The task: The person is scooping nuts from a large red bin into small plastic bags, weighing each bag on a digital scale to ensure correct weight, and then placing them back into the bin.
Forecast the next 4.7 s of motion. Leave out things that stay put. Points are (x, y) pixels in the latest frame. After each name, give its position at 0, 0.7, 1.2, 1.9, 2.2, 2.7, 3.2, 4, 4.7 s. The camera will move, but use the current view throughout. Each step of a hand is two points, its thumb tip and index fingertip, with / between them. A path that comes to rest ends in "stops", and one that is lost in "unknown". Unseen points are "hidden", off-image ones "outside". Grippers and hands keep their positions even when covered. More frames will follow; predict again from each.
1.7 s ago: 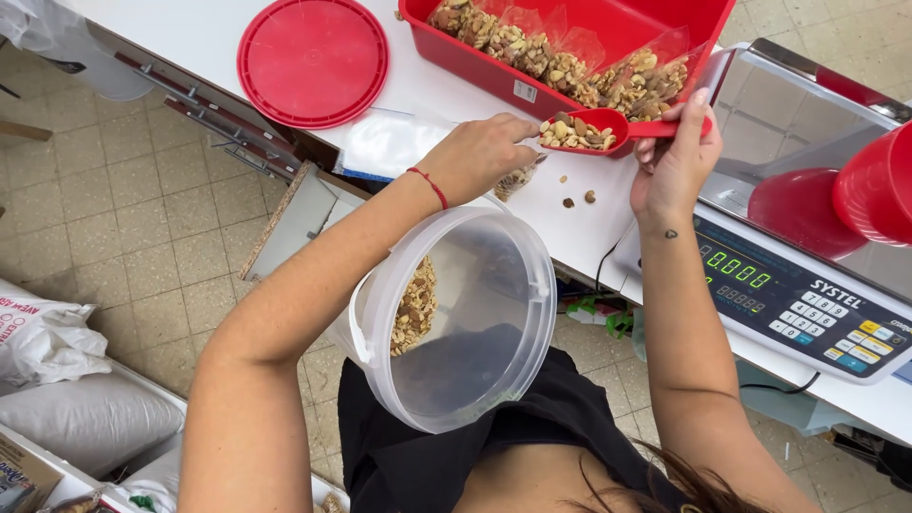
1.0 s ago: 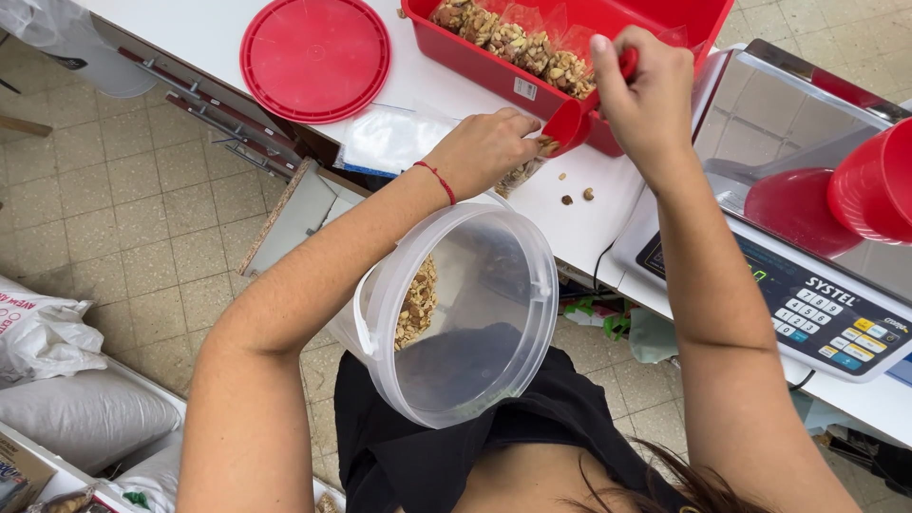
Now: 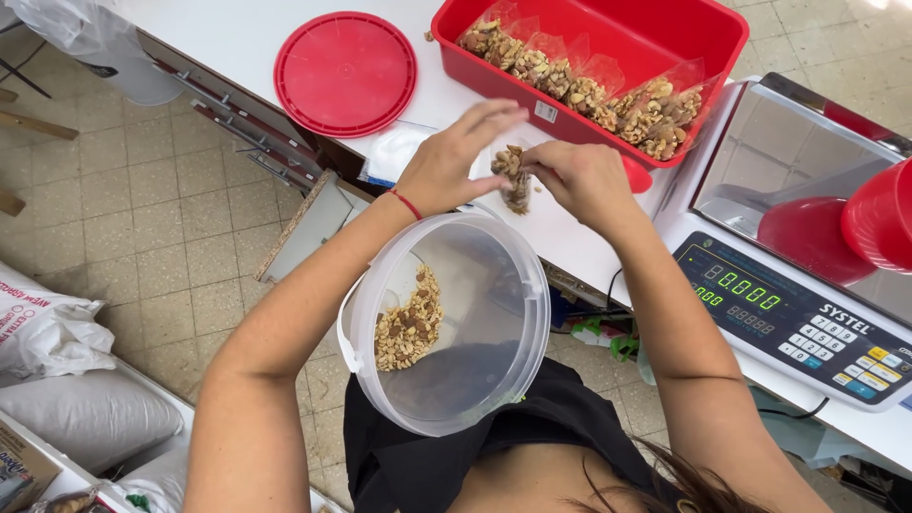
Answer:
red plastic scoop: (633, 175) (626, 180) (616, 186) (459, 369) (438, 363) (438, 358) (423, 374) (437, 356) (566, 140)
clear plastic bucket of nuts: (447, 322) (452, 333) (447, 353) (454, 346) (456, 344) (459, 337) (455, 337) (446, 338) (433, 352)
small clear bag of nuts: (512, 178) (507, 167) (493, 180) (477, 177) (478, 178) (484, 182) (479, 192) (466, 176) (449, 188)
left hand: (510, 186)/(529, 115) (524, 224)/(529, 193) (511, 231)/(512, 167) (497, 223)/(479, 166) (496, 219)/(481, 181) (498, 212)/(472, 205) (507, 212)/(482, 214) (487, 207)/(468, 169) (472, 226)/(457, 179)
right hand: (531, 170)/(525, 161) (548, 142)/(545, 139) (663, 153)/(617, 112) (482, 368)/(474, 352) (462, 362)/(465, 360) (464, 342)/(452, 344) (448, 353)/(424, 352) (471, 351)/(445, 328) (620, 150)/(609, 112)

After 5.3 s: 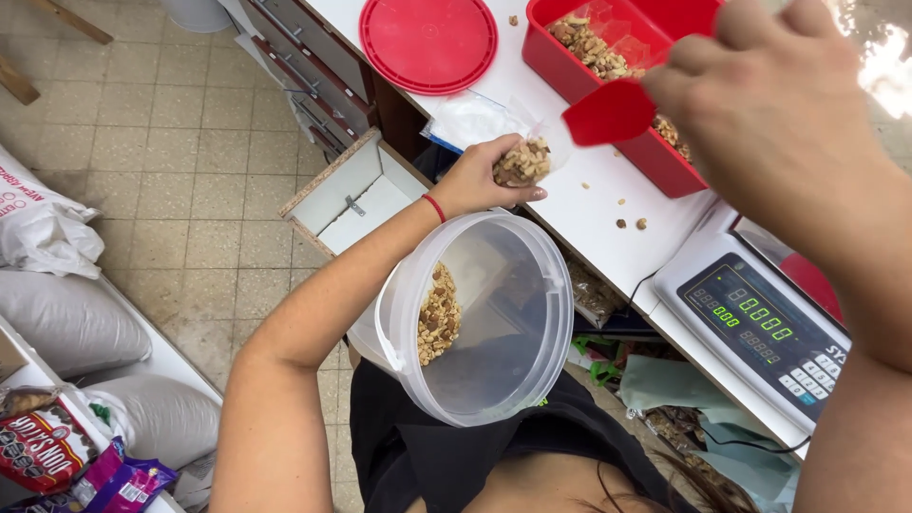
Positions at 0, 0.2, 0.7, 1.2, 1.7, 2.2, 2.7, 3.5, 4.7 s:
red plastic scoop: (616, 111) (648, 66) (602, 155) (755, 262) outside outside outside outside (581, 388)
clear plastic bucket of nuts: (467, 316) (471, 323) (437, 356) (436, 410) (528, 418) (652, 390) (701, 381) (648, 378) (449, 415)
small clear bag of nuts: (523, 161) (521, 156) (498, 199) (576, 270) (787, 337) outside outside outside outside
left hand: (543, 198)/(526, 168) (547, 190)/(534, 160) (528, 248)/(520, 171) (550, 315)/(554, 302) (691, 345)/(708, 329) (833, 323)/(787, 353) (807, 267)/(784, 312) (647, 250)/(636, 272) (410, 350)/(446, 310)
right hand: (709, 85)/(709, 113) (699, 111)/(711, 76) (498, 170)/(503, 163) (620, 235)/(614, 231) (857, 313)/(842, 305) outside outside outside (611, 422)/(607, 413)

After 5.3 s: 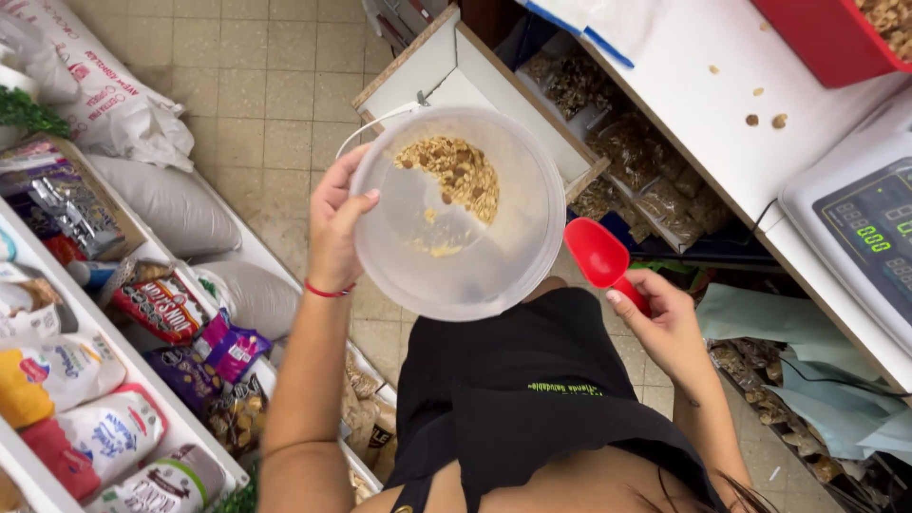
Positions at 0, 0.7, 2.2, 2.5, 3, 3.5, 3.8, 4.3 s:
red plastic scoop: (603, 259) (542, 210) (475, 164) (487, 165) stops
clear plastic bucket of nuts: (456, 214) (490, 123) (492, 142) stops
left hand: (375, 192)/(371, 145) (440, 143)/(418, 116) (478, 233)/(482, 211) (529, 220)/(541, 198) (725, 105)/(748, 86) (737, 65)/(750, 60) (765, 34)/(780, 26) (749, 43)/(756, 29)
right hand: (607, 294)/(606, 287) (573, 229)/(563, 217) (489, 182)/(478, 183) (571, 222)/(562, 218) (722, 200)/(716, 184) (766, 107)/(764, 95) (760, 89)/(757, 79) (747, 87)/(739, 80)

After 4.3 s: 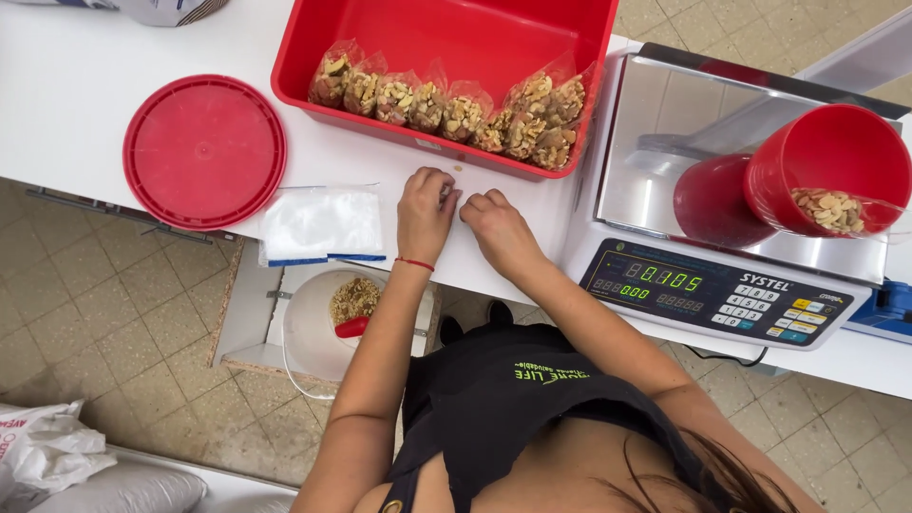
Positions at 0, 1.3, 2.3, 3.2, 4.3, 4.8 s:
small clear bag of nuts: (831, 211) (831, 211) (831, 211) (831, 211) (831, 211) (864, 182)
left hand: (454, 193)/(450, 185) (451, 200)/(453, 200) (388, 289)/(393, 291) (447, 348)/(430, 305) (871, 269)/(905, 183) (841, 213)/(901, 113)
right hand: (477, 222)/(467, 222) (485, 229)/(478, 225) (406, 291)/(403, 285) (519, 340)/(513, 334) outside outside

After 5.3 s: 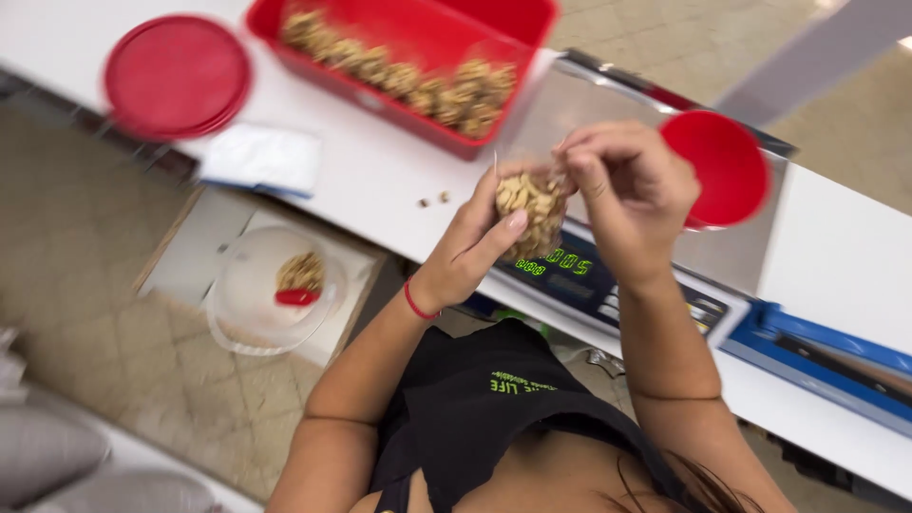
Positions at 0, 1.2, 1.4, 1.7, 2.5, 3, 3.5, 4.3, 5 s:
small clear bag of nuts: (529, 208) (310, 359) (319, 354) (312, 345) (298, 333) (283, 325) (290, 324) (281, 320) (274, 317)
left hand: (526, 215)/(544, 167) (286, 342)/(294, 347) (299, 335)/(310, 339) (288, 322)/(304, 329) (282, 315)/(294, 322) (256, 300)/(281, 314) (267, 308)/(279, 306) (255, 304)/(262, 305) (263, 307)/(263, 306)
right hand: (575, 149)/(575, 157) (293, 340)/(298, 331) (301, 335)/(306, 327) (296, 323)/(304, 320) (276, 313)/(286, 307) (260, 297)/(271, 300) (277, 305)/(284, 300) (277, 306)/(277, 299) (270, 303)/(269, 297)

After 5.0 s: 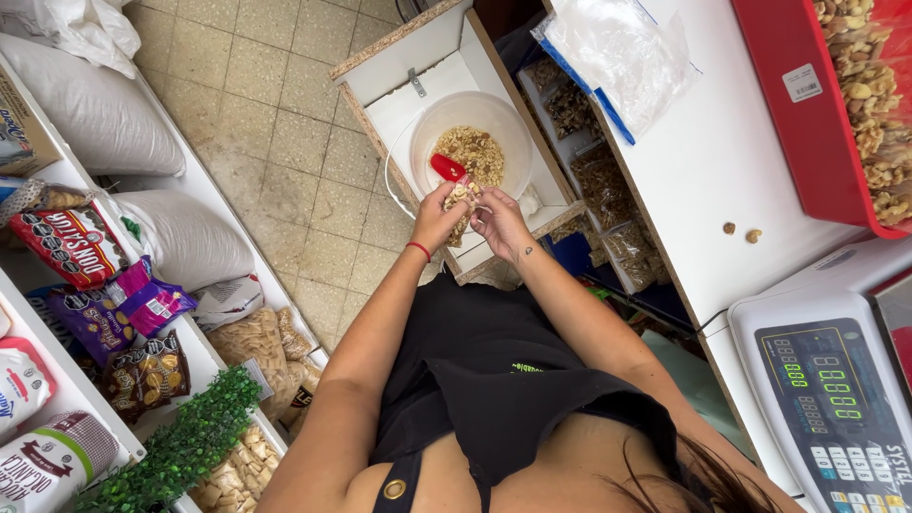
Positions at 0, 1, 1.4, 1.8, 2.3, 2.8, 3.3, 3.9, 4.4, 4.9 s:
small clear bag of nuts: (460, 208) (463, 216) (461, 218) (459, 219) (459, 214) (494, 195) (762, 279) outside outside outside
left hand: (472, 203)/(468, 199) (464, 198)/(470, 203) (463, 201)/(466, 208) (462, 199)/(464, 204) (465, 197)/(469, 197) (497, 230)/(516, 170) (774, 338)/(846, 291) outside outside outside/(884, 436)
right hand: (474, 200)/(476, 193) (475, 199)/(475, 196) (473, 191)/(474, 199) (470, 196)/(472, 202) (468, 195)/(469, 195) (517, 183)/(515, 180) outside outside outside outside

